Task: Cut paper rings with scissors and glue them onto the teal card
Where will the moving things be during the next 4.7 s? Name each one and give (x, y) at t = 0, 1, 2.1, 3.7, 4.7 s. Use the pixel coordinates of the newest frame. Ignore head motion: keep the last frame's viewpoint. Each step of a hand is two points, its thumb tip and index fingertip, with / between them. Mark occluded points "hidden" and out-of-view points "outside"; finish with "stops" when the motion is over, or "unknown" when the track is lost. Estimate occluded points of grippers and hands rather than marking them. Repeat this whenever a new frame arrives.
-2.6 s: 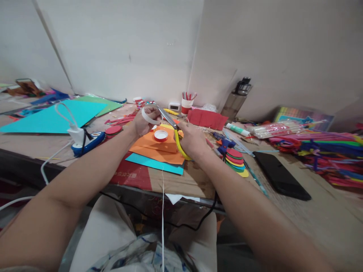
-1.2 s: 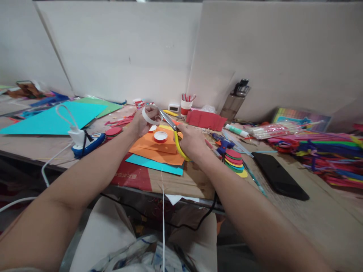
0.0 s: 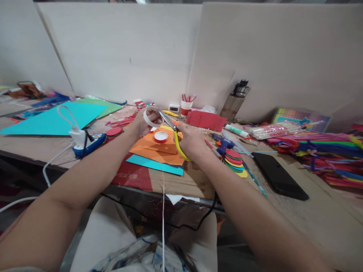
yellow-handled scissors: (175, 131) (175, 132) hidden (191, 131) (192, 140)
white paper ring: (152, 116) (155, 119) hidden (178, 121) (163, 112)
left hand: (162, 112)/(159, 114) (162, 110)/(160, 114) (168, 118)/(163, 117) (174, 133)/(171, 133) (164, 120)/(163, 122)

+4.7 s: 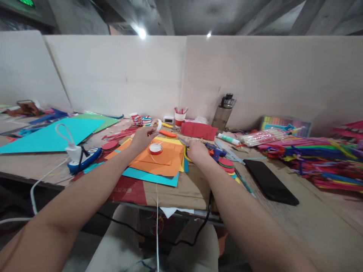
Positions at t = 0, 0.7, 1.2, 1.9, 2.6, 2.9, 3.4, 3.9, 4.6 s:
white paper ring: (157, 125) (167, 138) (173, 137) (165, 138) (158, 128) (155, 123) (151, 121) (153, 121) (153, 124)
left hand: (158, 133)/(158, 134) (169, 145)/(172, 143) (163, 137)/(160, 138) (168, 143)/(170, 132) (157, 131)/(155, 121) (157, 129)/(154, 122) (152, 127)/(153, 126) (155, 129)/(154, 128) (154, 130)/(155, 130)
right hand: (191, 149)/(190, 146) (173, 140)/(176, 144) (179, 136)/(177, 144) (178, 136)/(172, 146) (158, 151)/(164, 154) (157, 164)/(156, 165) (149, 181)/(149, 190) (154, 163)/(149, 162) (152, 166)/(150, 163)

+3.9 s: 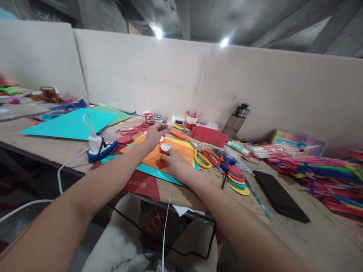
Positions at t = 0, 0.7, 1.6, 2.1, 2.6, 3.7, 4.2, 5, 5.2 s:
white paper ring: (170, 122) (169, 124) (160, 121) (170, 134) (180, 148) (181, 155) (181, 156) (177, 154) (176, 155)
red and white paper cup bottom: (166, 148) (166, 148) (166, 148) (166, 148) (168, 149) (166, 150) (167, 152) (163, 153) (160, 154)
left hand: (171, 130)/(169, 129) (168, 131)/(169, 130) (156, 118)/(154, 122) (163, 121)/(162, 125) (179, 140)/(177, 145) (172, 148)/(174, 143) (170, 156)/(174, 147) (167, 155)/(171, 147) (165, 156)/(167, 149)
right hand: (165, 162)/(160, 160) (163, 164)/(161, 162) (170, 169)/(167, 170) (173, 173)/(167, 173) (177, 156)/(180, 138) (177, 162)/(182, 150) (179, 162)/(182, 147) (176, 162)/(179, 146) (175, 162)/(179, 145)

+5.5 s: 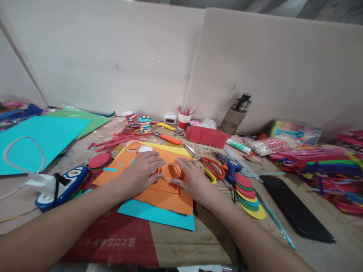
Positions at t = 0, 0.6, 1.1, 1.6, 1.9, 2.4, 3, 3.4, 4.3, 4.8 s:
white paper ring: (172, 172) (171, 171) (168, 170) (166, 170) (167, 169) (166, 162) (170, 172) (168, 176) (171, 168) (170, 164)
left hand: (162, 174)/(166, 165) (162, 177)/(163, 173) (163, 177)/(163, 175) (162, 175)/(162, 177) (160, 174)/(162, 174) (164, 172)/(164, 174) (158, 153)/(161, 151) (171, 165)/(170, 161) (165, 161)/(166, 163) (165, 165)/(164, 159)
right hand: (172, 181)/(174, 161) (172, 182)/(171, 166) (170, 187)/(168, 171) (171, 186)/(169, 171) (176, 178)/(171, 166) (179, 169)/(176, 164) (179, 167)/(174, 176) (177, 169)/(173, 180) (178, 171)/(179, 176) (179, 170)/(179, 171)

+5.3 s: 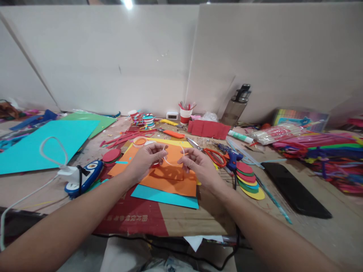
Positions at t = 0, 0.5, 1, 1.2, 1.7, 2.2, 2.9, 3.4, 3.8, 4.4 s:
white paper ring: (174, 156) (175, 159) (179, 159) (179, 159) (181, 160) (183, 162) (178, 158) stops
left hand: (169, 153)/(167, 149) (169, 151)/(170, 151) (177, 167)/(175, 170) (177, 168)/(175, 171) (176, 171)/(175, 172) (177, 171)/(175, 172) (175, 169)/(176, 171) stops
right hand: (181, 158)/(181, 154) (181, 159)/(181, 167) (183, 158)/(182, 164) (182, 160)/(182, 164) (188, 153)/(188, 158) (184, 157)/(182, 162) (179, 162)/(182, 167) (180, 161)/(184, 166) (181, 160)/(183, 165) (178, 163)/(179, 166)

